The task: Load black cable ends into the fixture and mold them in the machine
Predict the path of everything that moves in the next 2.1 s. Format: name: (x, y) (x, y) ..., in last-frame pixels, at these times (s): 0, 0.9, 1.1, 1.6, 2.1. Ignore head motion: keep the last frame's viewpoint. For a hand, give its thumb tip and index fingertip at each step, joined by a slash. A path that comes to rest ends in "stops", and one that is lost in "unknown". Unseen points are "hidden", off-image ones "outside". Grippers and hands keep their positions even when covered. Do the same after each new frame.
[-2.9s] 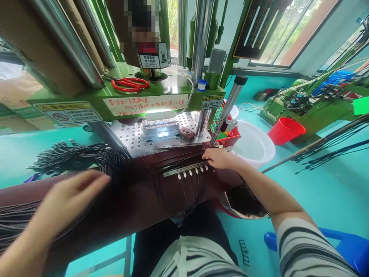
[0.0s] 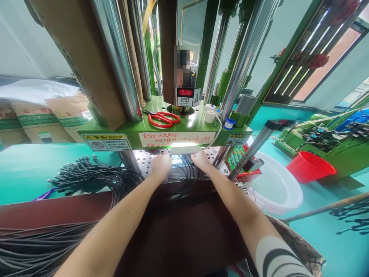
left hand: (167, 158)/(167, 156) (172, 156)/(174, 153) (178, 154)/(177, 150) (180, 154)/(181, 154) (178, 151)/(179, 153)
right hand: (193, 154)/(192, 156) (188, 154)/(186, 154) (189, 152)/(186, 151) (182, 154)/(182, 154) (183, 153)/(182, 153)

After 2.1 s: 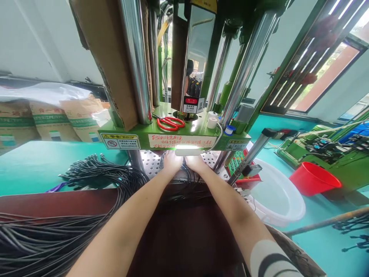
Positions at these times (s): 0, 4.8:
right hand: (185, 156)/(183, 156) (242, 251)/(242, 237)

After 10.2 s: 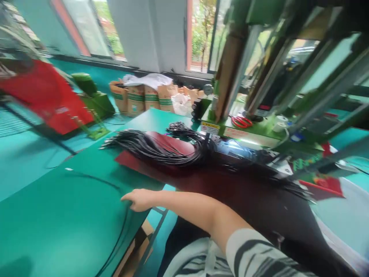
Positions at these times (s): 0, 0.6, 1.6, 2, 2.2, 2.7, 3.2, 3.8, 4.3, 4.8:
small bunch of black cables: (285, 185) (285, 185) (296, 185) (300, 192) (300, 191) (301, 195) (300, 197) (299, 219) (286, 218) (284, 216)
right hand: (131, 208)/(120, 202) (227, 233)/(217, 226) (304, 201)/(304, 190) (316, 198)/(311, 191) (313, 198)/(313, 192) (325, 202)/(322, 192) (326, 201)/(318, 192) (306, 203)/(290, 197) (300, 180)/(284, 175) (286, 190)/(270, 177)

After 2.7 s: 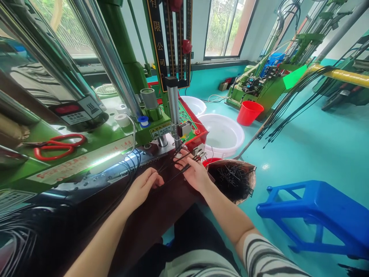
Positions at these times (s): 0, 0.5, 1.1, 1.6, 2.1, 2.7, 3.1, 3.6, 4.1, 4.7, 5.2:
metal fixture bar: hidden hidden hidden hidden hidden (157, 150) (159, 171) (167, 162) (168, 164) stops
small bunch of black cables: (173, 169) (173, 172) (174, 202) (170, 209) (169, 207) (157, 204) (156, 211) (164, 212) stops
left hand: (158, 173)/(158, 180) (162, 179)/(162, 186) (171, 221)/(171, 230) (177, 189)/(182, 198) (177, 182)/(181, 187) (162, 178)/(164, 180) (163, 181)/(164, 186) (176, 182)/(176, 188) (177, 181)/(175, 188) (168, 176)/(164, 183) (173, 179)/(168, 184)
right hand: (188, 158)/(184, 150) (187, 157)/(183, 153) (174, 179)/(165, 183) (161, 161)/(150, 166) (157, 182)/(143, 179) (167, 158)/(158, 157) (174, 179)/(173, 178) (181, 172)/(175, 170) (181, 174)/(175, 170) stops

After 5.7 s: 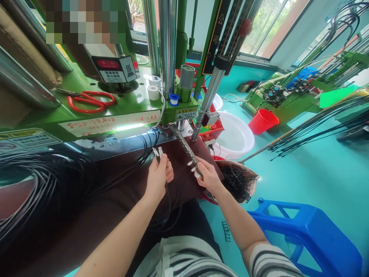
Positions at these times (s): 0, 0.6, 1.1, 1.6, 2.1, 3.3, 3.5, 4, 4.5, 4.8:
metal fixture bar: (188, 150) (184, 152) (182, 156) (181, 156) (181, 157) (181, 157) (181, 155) (180, 158) (180, 156) (178, 161)
small bunch of black cables: (166, 191) (172, 198) (171, 200) (171, 199) (172, 200) (170, 200) stops
left hand: (169, 154)/(169, 162) (181, 167)/(178, 172) (179, 167)/(177, 174) (175, 163)/(175, 168) (178, 161)/(177, 168) unknown
right hand: (197, 162)/(191, 156) (195, 164)/(189, 160) (195, 165)/(188, 161) (194, 167)/(187, 162) (196, 168)/(188, 162) (195, 167)/(188, 162) (197, 166)/(190, 161) (195, 168)/(188, 163) stops

